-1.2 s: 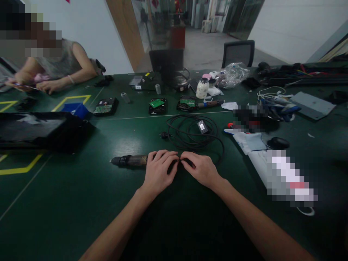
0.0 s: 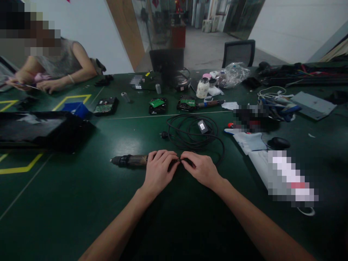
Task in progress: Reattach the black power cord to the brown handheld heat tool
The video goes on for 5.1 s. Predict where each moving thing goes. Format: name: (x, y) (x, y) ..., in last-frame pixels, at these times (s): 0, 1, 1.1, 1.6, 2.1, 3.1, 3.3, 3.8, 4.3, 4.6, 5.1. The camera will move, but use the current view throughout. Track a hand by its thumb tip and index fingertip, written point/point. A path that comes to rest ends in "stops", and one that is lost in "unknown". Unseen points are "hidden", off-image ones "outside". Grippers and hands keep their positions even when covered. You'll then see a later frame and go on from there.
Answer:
brown and black handheld heat tool: (142, 160) (132, 158) (121, 159) (72, 171) (71, 171) (72, 171) (73, 171) (103, 167) (132, 157) (133, 157) (135, 157)
left hand: (177, 161)/(178, 159) (166, 153)/(168, 151) (156, 149)/(157, 147) (110, 142)/(106, 143) (109, 144)/(109, 145) (130, 146)/(129, 143) (139, 148)/(139, 146) (174, 166)/(175, 158) (196, 189)/(195, 185) (190, 180)/(184, 181) (178, 174)/(176, 171)
right hand: (184, 161)/(181, 159) (187, 160)/(181, 156) (188, 159)/(183, 157) (191, 156)/(185, 156) (190, 157)/(185, 156) (189, 157)/(184, 157) (189, 158)/(184, 157) (189, 157)/(184, 156) (194, 156)/(189, 155) (191, 161)/(186, 160) (185, 174)/(182, 173)

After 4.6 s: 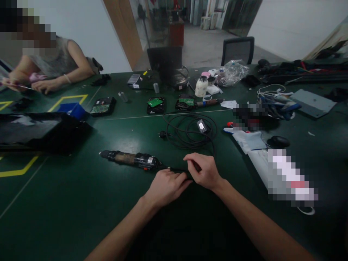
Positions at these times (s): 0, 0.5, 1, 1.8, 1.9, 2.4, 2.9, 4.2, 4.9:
brown and black handheld heat tool: (130, 159) (132, 159) (130, 165) (137, 163) (138, 163) (140, 165) (139, 164) stops
left hand: (189, 181)/(183, 182) (176, 175)/(174, 171) (154, 160)/(152, 157) (166, 162)/(165, 152) (169, 163)/(169, 153) (172, 166)/(171, 159) (171, 168)/(174, 161) (175, 166)/(177, 162) (174, 166)/(177, 161)
right hand: (190, 161)/(184, 161) (183, 174)/(180, 174) (182, 174)/(180, 177) (180, 170)/(176, 169) (180, 168)/(176, 168) (181, 166)/(179, 163) (181, 167)/(178, 164) (183, 166)/(181, 164) (182, 164)/(180, 161)

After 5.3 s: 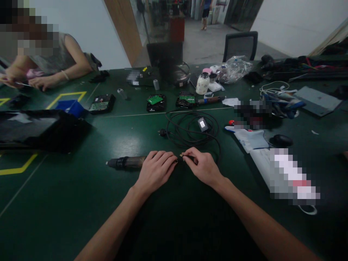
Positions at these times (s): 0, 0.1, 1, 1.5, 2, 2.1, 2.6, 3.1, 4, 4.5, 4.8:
right hand: (185, 158)/(184, 156) (184, 160)/(183, 158) (182, 163)/(183, 162) (182, 163)/(182, 162) (183, 163)/(183, 161) (184, 162)/(182, 161) stops

